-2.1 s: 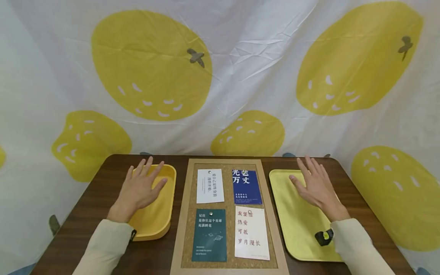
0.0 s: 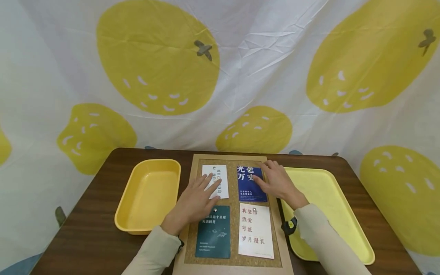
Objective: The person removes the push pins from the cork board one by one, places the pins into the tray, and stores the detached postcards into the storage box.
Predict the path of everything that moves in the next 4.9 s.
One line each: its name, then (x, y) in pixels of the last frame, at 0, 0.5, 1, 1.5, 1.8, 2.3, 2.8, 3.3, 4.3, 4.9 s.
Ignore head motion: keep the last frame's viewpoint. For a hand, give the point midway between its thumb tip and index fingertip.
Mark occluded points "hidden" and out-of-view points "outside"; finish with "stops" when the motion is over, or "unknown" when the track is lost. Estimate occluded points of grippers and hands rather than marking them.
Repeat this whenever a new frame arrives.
right hand: (254, 168) (247, 170) (236, 171) (224, 170) (220, 168) (217, 167) stops

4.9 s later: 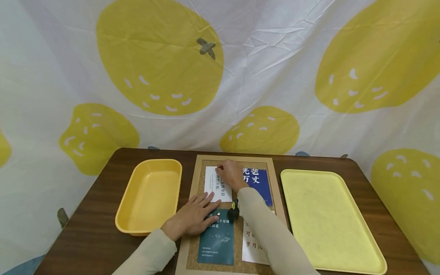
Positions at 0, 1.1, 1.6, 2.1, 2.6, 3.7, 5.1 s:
small metal push pin: (218, 169) (217, 169) (217, 169) (217, 169) (217, 169) (218, 167) (251, 169)
right hand: (219, 167) (219, 168) (219, 169) (219, 169) (220, 169) (220, 166) (251, 168)

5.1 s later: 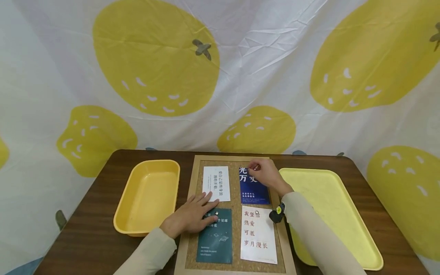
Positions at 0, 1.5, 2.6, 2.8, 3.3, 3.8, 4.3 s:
small metal push pin: (248, 169) (288, 176) (300, 184) (301, 185) (301, 189) stops
right hand: (249, 167) (287, 175) (298, 182) (299, 183) (300, 186) stops

